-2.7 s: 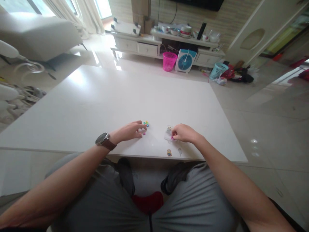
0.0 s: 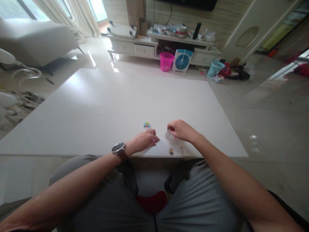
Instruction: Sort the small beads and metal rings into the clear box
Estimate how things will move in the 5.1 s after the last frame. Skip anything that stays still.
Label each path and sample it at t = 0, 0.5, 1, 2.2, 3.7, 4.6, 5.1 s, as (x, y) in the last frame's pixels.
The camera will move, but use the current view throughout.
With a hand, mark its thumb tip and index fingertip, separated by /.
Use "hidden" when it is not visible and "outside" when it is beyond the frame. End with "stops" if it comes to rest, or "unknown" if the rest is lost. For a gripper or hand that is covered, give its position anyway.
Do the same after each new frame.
magenta bead: hidden (175, 138) (173, 138) (160, 136) hidden hidden hidden
left hand: (156, 143)/(158, 144) (155, 139)/(154, 141) (155, 139)/(155, 138) (161, 138)/(160, 136) (149, 133)/(148, 137) (151, 131)/(149, 134) (152, 129)/(148, 132)
right hand: (171, 131)/(168, 132) (177, 137)/(175, 137) (176, 137)/(175, 137) (160, 135)/(160, 133) (172, 128)/(170, 126) (175, 137)/(174, 138) (174, 132)/(175, 133)

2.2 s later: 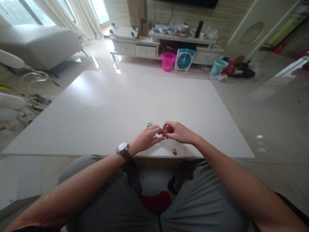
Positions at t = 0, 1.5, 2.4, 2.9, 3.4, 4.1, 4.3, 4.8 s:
pink bead: hidden (177, 137) (176, 137) (177, 132) (165, 138) stops
left hand: (164, 138)/(163, 136) (152, 133)/(151, 137) (154, 131)/(152, 134) (155, 129)/(151, 132) (154, 132)/(153, 134) (160, 140)/(162, 140) (161, 143)/(166, 143) (161, 142)/(166, 138)
right hand: (163, 135)/(163, 133) (175, 128)/(173, 126) (178, 137)/(177, 138) (178, 131)/(178, 133) (165, 138)/(166, 139) (168, 134)/(167, 133) stops

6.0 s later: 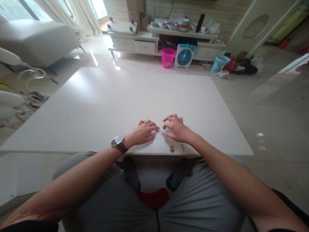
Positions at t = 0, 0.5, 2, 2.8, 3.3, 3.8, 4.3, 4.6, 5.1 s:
left hand: (155, 135)/(160, 132) (155, 134)/(158, 133) (151, 129)/(153, 131) (151, 130)/(152, 133) (151, 128)/(151, 131) (150, 128)/(151, 130) (149, 128)/(152, 129) (151, 130)/(154, 129) (152, 135)/(155, 131)

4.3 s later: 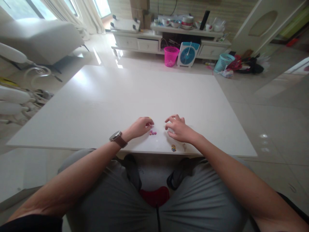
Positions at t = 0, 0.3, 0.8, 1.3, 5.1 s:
left hand: (150, 126)/(154, 127) (153, 128)/(156, 128) (154, 133)/(157, 130) (153, 134)/(157, 131) (151, 134)/(155, 130)
right hand: (169, 132)/(167, 132) (169, 132)/(167, 132) (169, 132)/(167, 132) (169, 132)/(167, 132) (274, 216)/(274, 218)

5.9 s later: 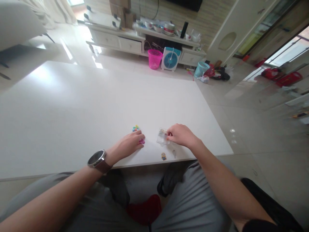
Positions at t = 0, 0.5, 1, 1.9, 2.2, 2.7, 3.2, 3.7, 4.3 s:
orange-red bead: (168, 137) (167, 137) (154, 139) (141, 136) (143, 138) hidden hidden hidden hidden
left hand: (144, 144)/(143, 145) (144, 144)/(144, 146) (151, 143)/(152, 137) (142, 136)/(143, 139) (143, 136)/(145, 139) (142, 147)/(146, 141) stops
right hand: (169, 137)/(170, 138) (170, 137)/(169, 138) (156, 139)/(155, 140) (157, 137)/(155, 138) (158, 137)/(156, 138) (159, 138)/(156, 140) (150, 144)/(150, 143) (144, 144)/(146, 143) (145, 143)/(147, 144)

